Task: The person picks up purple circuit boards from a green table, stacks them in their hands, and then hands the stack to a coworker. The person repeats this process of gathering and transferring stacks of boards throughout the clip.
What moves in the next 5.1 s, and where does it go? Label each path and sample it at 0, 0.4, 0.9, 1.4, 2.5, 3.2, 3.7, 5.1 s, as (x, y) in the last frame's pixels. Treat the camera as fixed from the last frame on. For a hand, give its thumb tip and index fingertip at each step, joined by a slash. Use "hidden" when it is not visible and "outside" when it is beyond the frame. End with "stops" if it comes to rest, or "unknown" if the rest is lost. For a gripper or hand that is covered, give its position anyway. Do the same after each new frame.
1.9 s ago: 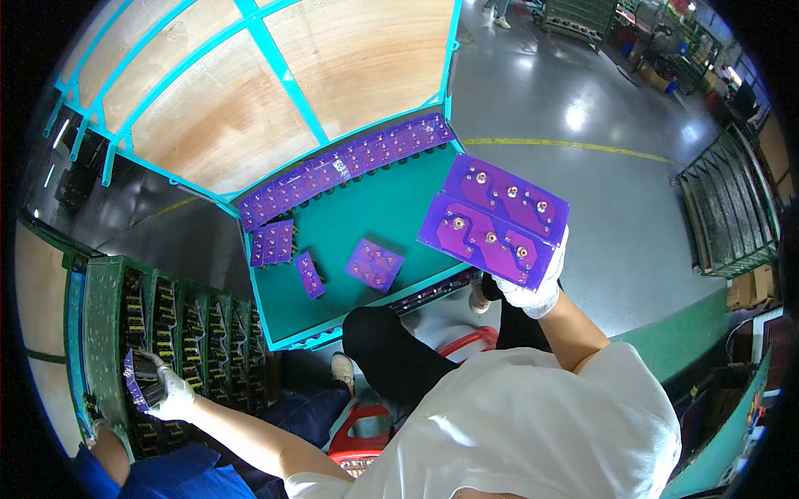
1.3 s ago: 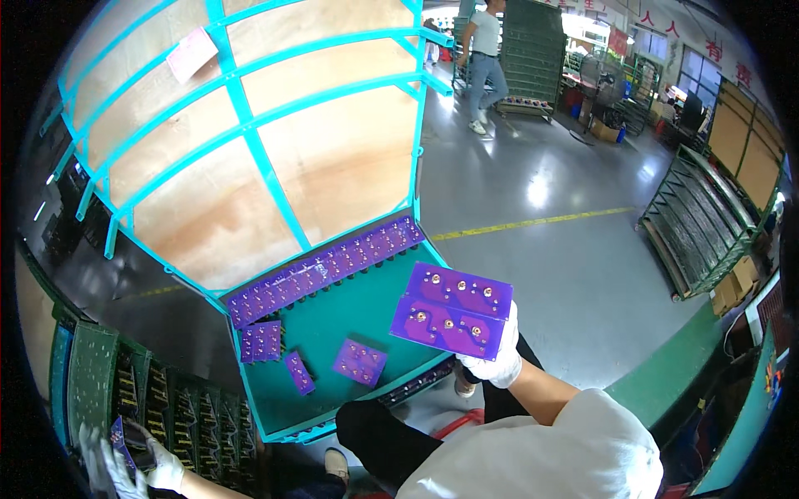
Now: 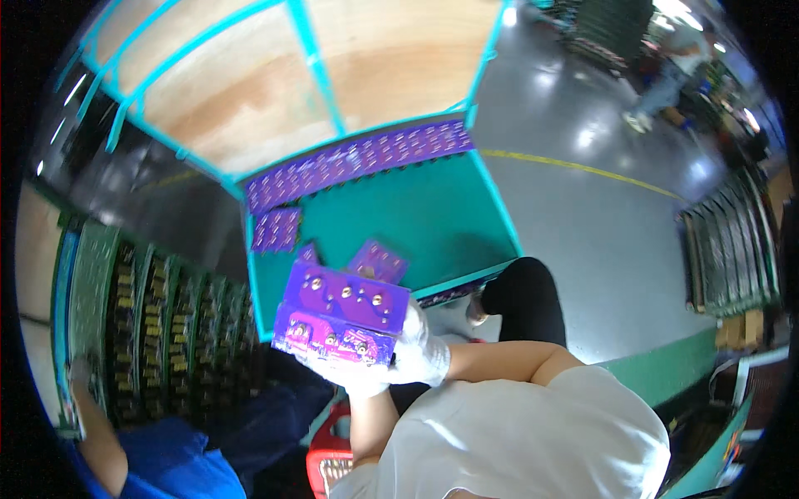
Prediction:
pair of purple circuit boards: (341, 316) (234, 377) (186, 400) (186, 375) (168, 418) (139, 391) (95, 378) hidden
pair of purple circuit boards: (377, 263) (377, 263) (384, 273) (391, 246) hidden hidden hidden (425, 300)
left hand: (292, 346)/(314, 292) (222, 384)/(212, 346) (187, 392)/(168, 367) (197, 359)/(181, 337) (174, 425)/(145, 395) (127, 411)/(111, 379) (94, 418)/(83, 389) (373, 331)/(393, 286)
right hand: (353, 356)/(340, 327) (388, 339)/(385, 322) (384, 305)/(401, 270) (394, 266)/(394, 248) unknown

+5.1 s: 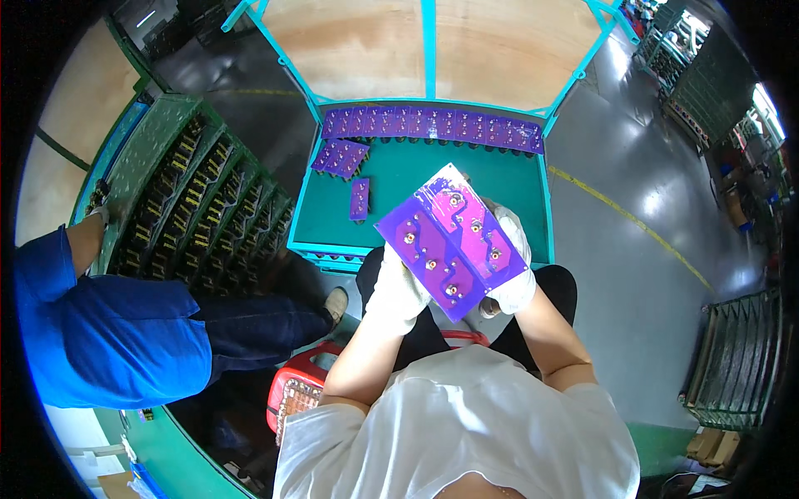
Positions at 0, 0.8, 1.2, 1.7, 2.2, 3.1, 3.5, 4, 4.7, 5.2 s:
pair of purple circuit boards: (451, 242) (419, 277) (411, 270) (332, 263) (170, 245) (98, 221) hidden hidden hidden hidden
single purple circuit board: (360, 198) (360, 198) (360, 198) (360, 198) (360, 198) (361, 187) (383, 173) (384, 160) (436, 164) (471, 189)
group of three purple circuit boards: (340, 157) (340, 157) (340, 157) (340, 157) (340, 157) (340, 157) (340, 157) (351, 164) (388, 178) (413, 215)
left hand: (397, 231)/(429, 208) (386, 243)/(415, 234) (354, 246)/(402, 228) (292, 256)/(315, 229) (168, 253)/(167, 222) (108, 242)/(116, 199) (299, 189)/(289, 181) (345, 194)/(342, 184) (363, 200)/(367, 182) (406, 255)/(358, 196)
right hand: (463, 247)/(463, 211) (460, 282)/(428, 244) (417, 228)/(398, 222) (372, 220)/(359, 212) (373, 241)/(394, 216) (357, 214)/(369, 195) (376, 200)/(386, 181) (373, 190)/(388, 169) (441, 213)/(436, 197) (470, 234)/(468, 199)

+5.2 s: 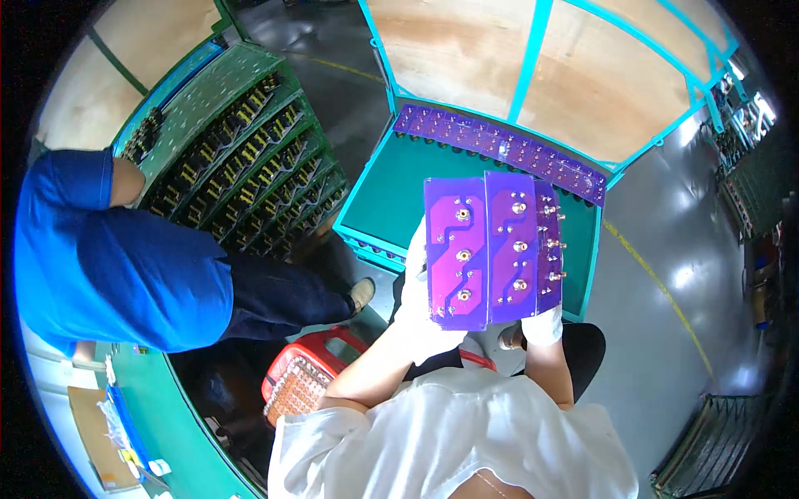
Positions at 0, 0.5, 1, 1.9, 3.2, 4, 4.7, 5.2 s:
single purple circuit board: (558, 247) (585, 295) (588, 309) (550, 277) (360, 200) hidden hidden hidden
group of three purple circuit boards: (492, 251) (512, 275) (495, 285) (455, 266) (311, 205) (225, 107) hidden hidden
left hand: (480, 291)/(448, 218) (502, 323)/(476, 253) (413, 304)/(450, 249) (405, 285)/(410, 244) (314, 238)/(315, 209) (194, 169)/(225, 138) (495, 233)/(492, 226) (558, 211)/(551, 200)
right hand: (528, 277)/(535, 243) (553, 300)/(549, 264) (564, 286)/(544, 269) (505, 317)/(529, 250) (373, 218)/(371, 174) (267, 214)/(270, 132) (553, 241)/(564, 236) (568, 210)/(582, 205)

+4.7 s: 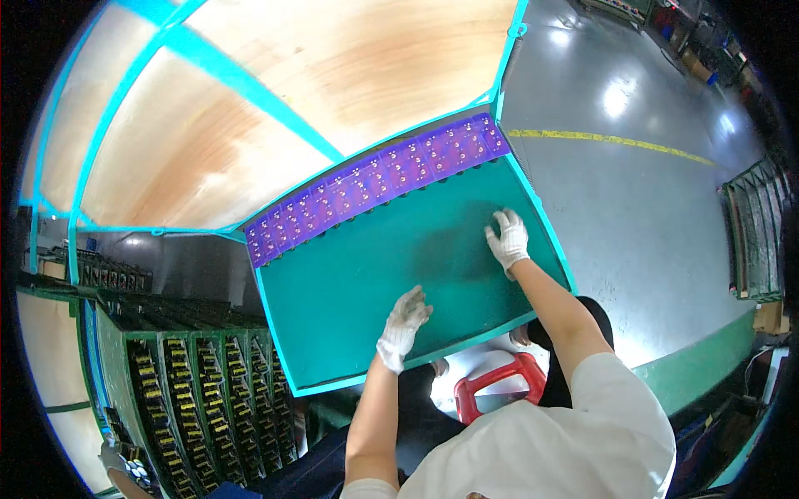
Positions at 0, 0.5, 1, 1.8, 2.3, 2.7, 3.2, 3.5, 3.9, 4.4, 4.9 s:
group of three purple circuit boards: (478, 140) (478, 140) (486, 160) (531, 253) outside outside outside outside outside outside outside
pair of purple circuit boards: (431, 157) (431, 157) (434, 177) (454, 263) stops
left hand: (422, 304)/(414, 287) (469, 193)/(452, 184) (482, 193)/(484, 199) (528, 288)/(516, 275) (378, 479)/(372, 436) outside outside outside outside/(413, 490) (410, 489)/(388, 472) (386, 482)/(370, 462)
right hand: (489, 230)/(496, 213) (478, 179)/(487, 160) (479, 193)/(494, 175) (521, 288)/(537, 255) (461, 456)/(532, 398) outside/(541, 471) outside/(555, 498) outside outside outside outside

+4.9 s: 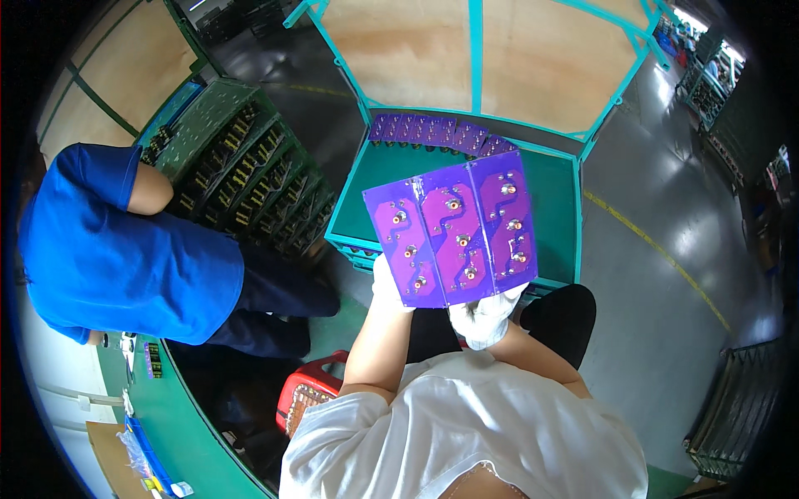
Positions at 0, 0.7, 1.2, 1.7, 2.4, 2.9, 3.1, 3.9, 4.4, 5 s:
group of three purple circuit boards: (454, 232) (414, 237) (420, 223) (347, 204) (193, 177) (172, 173) hidden hidden hidden hidden
pair of purple circuit boards: (509, 209) (509, 209) (509, 209) (509, 209) (509, 205) (513, 203) (523, 204) (477, 220) (475, 236) (499, 188)
left hand: (415, 247)/(420, 223) (383, 224)/(405, 198) (386, 224)/(406, 198) (328, 211)/(330, 202) (199, 190)/(199, 166) (179, 192)/(181, 171) (174, 175)/(180, 151) (444, 261)/(468, 258) (432, 269)/(456, 261) (422, 229)/(442, 202)
right hand: (454, 287)/(475, 251) (436, 301)/(429, 285) (437, 297)/(433, 273) (453, 265)/(453, 252) (488, 242)/(511, 233) (501, 225)/(530, 229) (512, 223)/(537, 228) (485, 299)/(483, 256) (485, 320)/(478, 256) (518, 235)/(527, 216)

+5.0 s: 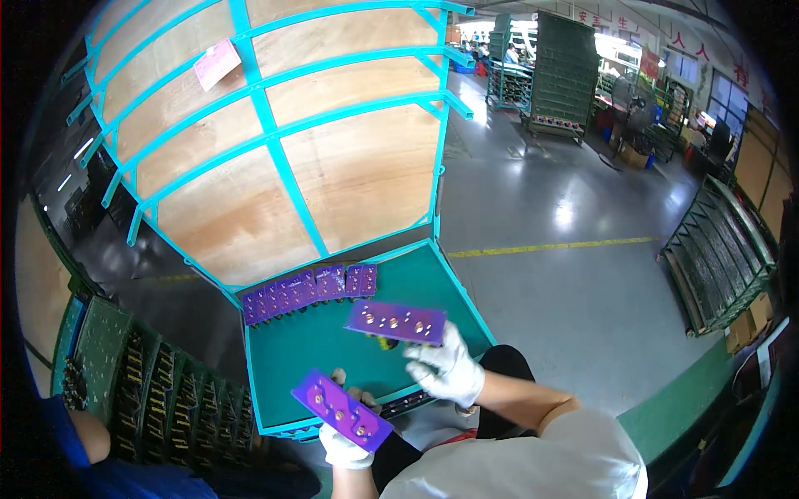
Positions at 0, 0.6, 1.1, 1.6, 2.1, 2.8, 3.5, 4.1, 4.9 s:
pair of purple circuit boards: (370, 367) (340, 397) (334, 403) (306, 416) (283, 434) (265, 433) (170, 397) (113, 410) hidden
left hand: (333, 412)/(335, 376) (299, 412)/(319, 380) (284, 417)/(309, 382) (254, 427)/(277, 386) (239, 447)/(256, 396) (230, 444)/(241, 398) (175, 407)/(157, 390) (116, 435)/(106, 425) (276, 350)/(272, 347)
right hand: (413, 368)/(409, 353) (395, 451)/(369, 421) (381, 428)/(379, 420) (417, 450)/(421, 440) outside outside (399, 368)/(399, 357) (356, 316)/(366, 300) (353, 303)/(367, 291)

